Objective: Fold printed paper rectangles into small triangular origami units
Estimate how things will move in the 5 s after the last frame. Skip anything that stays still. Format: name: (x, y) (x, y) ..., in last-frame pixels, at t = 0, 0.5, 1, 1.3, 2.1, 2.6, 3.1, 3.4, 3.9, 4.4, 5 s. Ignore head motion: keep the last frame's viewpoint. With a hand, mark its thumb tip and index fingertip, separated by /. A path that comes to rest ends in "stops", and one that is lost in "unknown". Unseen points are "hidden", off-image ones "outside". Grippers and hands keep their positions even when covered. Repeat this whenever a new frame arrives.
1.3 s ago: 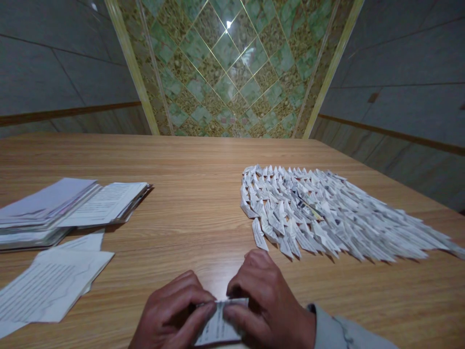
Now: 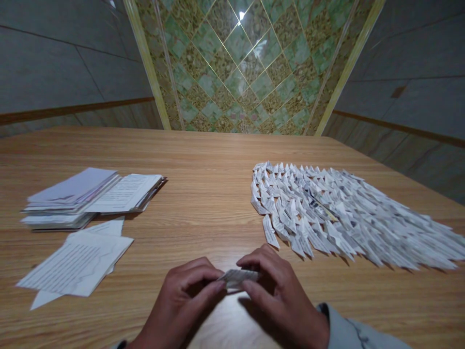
small folded printed paper: (237, 279) (233, 286) (230, 271) (225, 269) (233, 280) (237, 288) (236, 275) (235, 270) (233, 269) (233, 269) (236, 262)
left hand: (226, 281)/(230, 292) (223, 284)/(227, 291) (224, 297)/(232, 296) (227, 291)/(232, 293) (225, 287)/(232, 288) (230, 293)/(237, 280) (231, 293)/(226, 299) (229, 286)/(224, 297) (220, 282)/(217, 290) (220, 285)/(213, 286) (235, 287)/(235, 290)
right hand: (241, 281)/(239, 279) (246, 293)/(237, 291) (234, 291)/(233, 291) (236, 286)/(235, 291) (241, 285)/(246, 295) (247, 273)/(246, 284) (254, 269)/(245, 261) (253, 282)/(244, 291) (243, 282)/(246, 289) (243, 282)/(246, 285) (243, 283)/(243, 284)

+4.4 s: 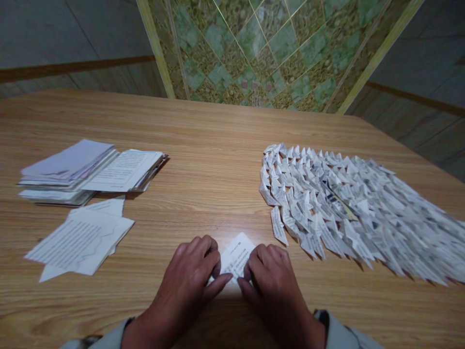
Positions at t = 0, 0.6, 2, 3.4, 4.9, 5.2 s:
left hand: (222, 272)/(215, 273) (238, 287)/(237, 284) (214, 293)/(233, 286) (217, 280)/(235, 273) (229, 262)/(224, 264) (229, 262)/(223, 262)
right hand: (246, 272)/(249, 278) (245, 274)/(246, 277) (245, 277)/(247, 275) (241, 264)/(241, 266) (242, 269)/(242, 268) (242, 270)/(242, 268)

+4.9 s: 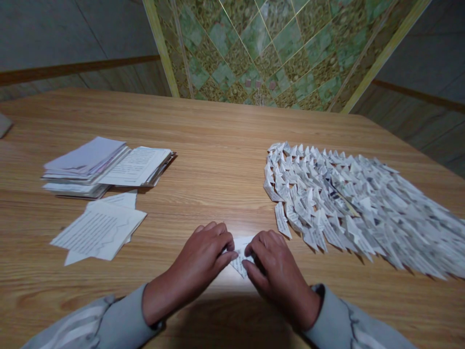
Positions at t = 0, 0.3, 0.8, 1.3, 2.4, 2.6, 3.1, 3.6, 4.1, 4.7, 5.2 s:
left hand: (235, 253)/(230, 255) (234, 253)/(229, 253) (236, 257)/(228, 253) (235, 253)/(231, 254) (225, 310)/(249, 273) (226, 308)/(249, 274) (228, 306)/(251, 275) (228, 300)/(249, 273) (238, 280)/(248, 272) (239, 266)/(239, 275) (238, 266)/(239, 272)
right hand: (247, 260)/(247, 259) (247, 261)/(247, 259) (246, 260)/(247, 258) (240, 267)/(245, 257) (256, 276)/(248, 262) (259, 275)/(249, 261) (257, 276)/(248, 259) (264, 268)/(256, 257) (249, 245)/(245, 243) (245, 253)/(250, 251) (247, 247)/(246, 252)

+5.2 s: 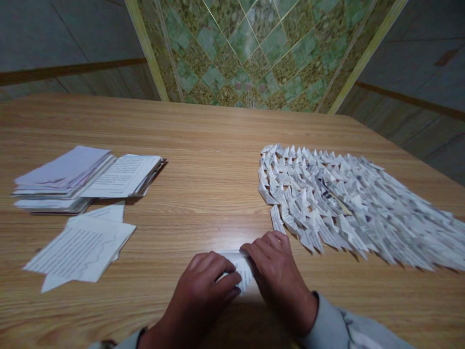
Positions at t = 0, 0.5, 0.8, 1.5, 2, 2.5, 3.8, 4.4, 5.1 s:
small folded printed paper: (239, 271) (239, 275) (238, 272) (236, 270) (234, 270) (235, 268) (240, 279) (247, 264) (242, 257)
left hand: (236, 275)/(238, 281) (239, 275)/(239, 262) (233, 266)/(232, 273) (221, 272)/(235, 264) (202, 276)/(226, 263) (214, 294)/(221, 263) (236, 271)/(245, 254) (242, 277)/(239, 280) (235, 269)/(231, 277)
right hand: (244, 254)/(244, 260) (241, 256)/(248, 267) (242, 260)/(249, 272) (248, 268)/(238, 268) (249, 273)/(244, 281) (254, 274)/(255, 285) (242, 275)/(240, 247) (255, 268)/(255, 278) (250, 263)/(251, 273)

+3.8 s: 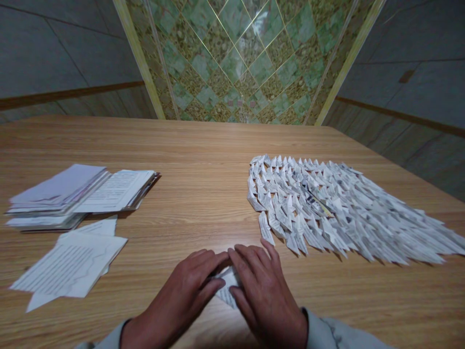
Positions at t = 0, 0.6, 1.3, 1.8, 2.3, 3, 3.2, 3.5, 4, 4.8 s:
small folded printed paper: (228, 285) (233, 269) (231, 264) (231, 263) (232, 263) (232, 263) (235, 263) (235, 262) (232, 260) (231, 275)
left hand: (224, 278)/(233, 260) (227, 280)/(227, 285) (224, 277)/(220, 285) (218, 268)/(214, 276) (219, 266)/(213, 274) (219, 266)/(216, 267) (227, 272)/(229, 272) (230, 272)/(229, 273) (226, 267)/(227, 271) (226, 273)/(225, 289)
right hand: (230, 282)/(227, 253) (239, 270)/(242, 282) (239, 269)/(239, 279) (243, 266)/(244, 276) (245, 263)/(246, 272) (248, 267)/(248, 270) (244, 265)/(246, 271) (243, 267)/(245, 276) (238, 264)/(241, 273) (245, 262)/(246, 269)

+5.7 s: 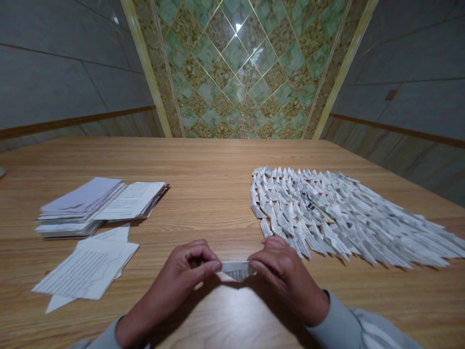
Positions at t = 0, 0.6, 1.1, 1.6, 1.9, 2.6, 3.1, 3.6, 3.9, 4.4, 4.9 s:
small folded printed paper: (237, 269) (234, 273) (234, 281) (235, 283) (236, 281) (238, 277) (233, 279) (229, 296) (235, 309) (237, 292) (236, 299)
left hand: (219, 261)/(214, 274) (220, 263)/(220, 269) (234, 278)/(237, 276) (240, 287)/(235, 290) (242, 300)/(238, 297) (235, 279)/(236, 272) (237, 276)/(236, 256) (227, 285)/(228, 296) (232, 301)/(245, 307) (231, 277)/(236, 278) (236, 282)/(236, 298)
right hand: (252, 258)/(249, 271) (246, 271)/(243, 283) (240, 279)/(234, 279) (237, 279)/(233, 278) (235, 285)/(238, 283) (247, 274)/(243, 259) (248, 285)/(232, 271) (248, 293)/(236, 275) (237, 281)/(236, 284) (244, 266)/(246, 280) (238, 277)/(242, 292)

